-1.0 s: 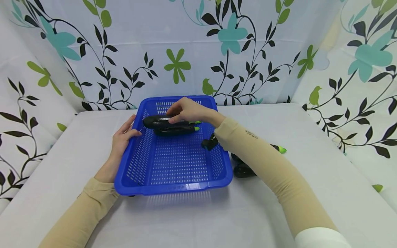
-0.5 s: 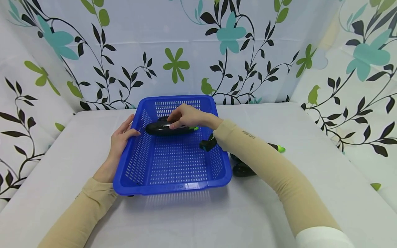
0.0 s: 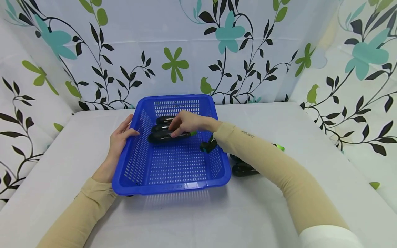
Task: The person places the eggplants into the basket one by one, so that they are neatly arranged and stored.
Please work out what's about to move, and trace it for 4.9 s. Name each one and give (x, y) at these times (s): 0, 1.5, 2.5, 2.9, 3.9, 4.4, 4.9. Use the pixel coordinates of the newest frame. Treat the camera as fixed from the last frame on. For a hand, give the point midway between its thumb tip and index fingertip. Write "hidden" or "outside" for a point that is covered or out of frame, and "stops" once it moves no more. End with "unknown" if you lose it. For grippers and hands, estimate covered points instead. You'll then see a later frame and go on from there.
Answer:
right hand: (167, 132) (173, 135) (170, 126) (173, 117) (218, 110) (233, 126) (237, 135)

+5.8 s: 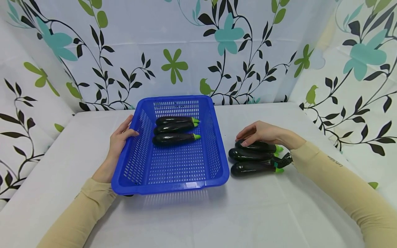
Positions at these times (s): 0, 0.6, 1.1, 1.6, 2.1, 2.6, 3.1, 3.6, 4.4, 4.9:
dark eggplant with green stem: (257, 146) (258, 141) (259, 134) (254, 127) (244, 120) (227, 118) (202, 121) (183, 124) (171, 144) (169, 150)
right hand: (236, 141) (237, 135) (237, 128) (231, 121) (222, 115) (203, 114) (177, 119) (158, 124) (146, 144) (144, 149)

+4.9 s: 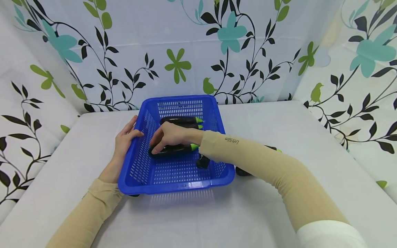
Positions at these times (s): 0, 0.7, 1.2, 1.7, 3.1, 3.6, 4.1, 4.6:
right hand: (148, 149) (151, 146) (150, 145) (151, 129) (230, 110) (243, 131) (248, 140) (249, 144)

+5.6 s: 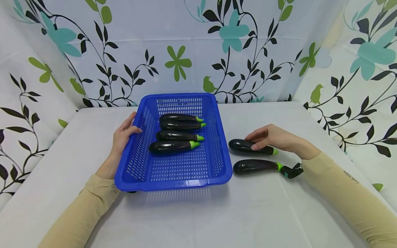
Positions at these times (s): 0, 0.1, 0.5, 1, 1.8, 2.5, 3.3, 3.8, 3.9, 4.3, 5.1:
dark eggplant with green stem: (252, 147) (252, 146) (251, 141) (251, 134) (245, 125) (229, 126) (204, 130) (188, 133) (185, 132) (176, 131) (170, 147)
right hand: (246, 143) (246, 143) (245, 137) (245, 130) (239, 121) (222, 122) (197, 126) (180, 129) (177, 128) (167, 127) (158, 144)

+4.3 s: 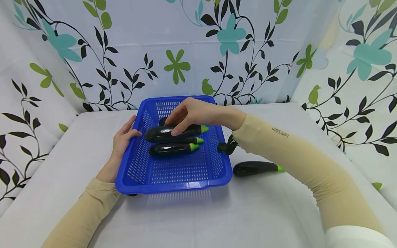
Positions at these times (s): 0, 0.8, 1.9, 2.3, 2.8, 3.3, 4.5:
dark eggplant with green stem: (175, 133) (170, 149) (174, 162) stops
right hand: (166, 129) (158, 146) (164, 160) (165, 158) (163, 155) (163, 154) (159, 132)

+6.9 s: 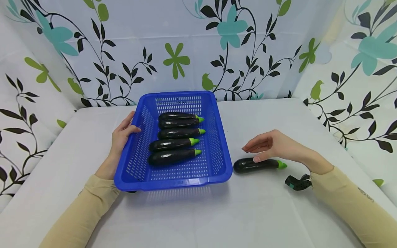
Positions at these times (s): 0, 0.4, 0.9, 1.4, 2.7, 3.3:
dark eggplant with green stem: (258, 165) (258, 165) (260, 164) (259, 163) (263, 159) (266, 149)
right hand: (246, 153) (248, 156) (248, 162) (248, 162) (252, 155) (255, 146)

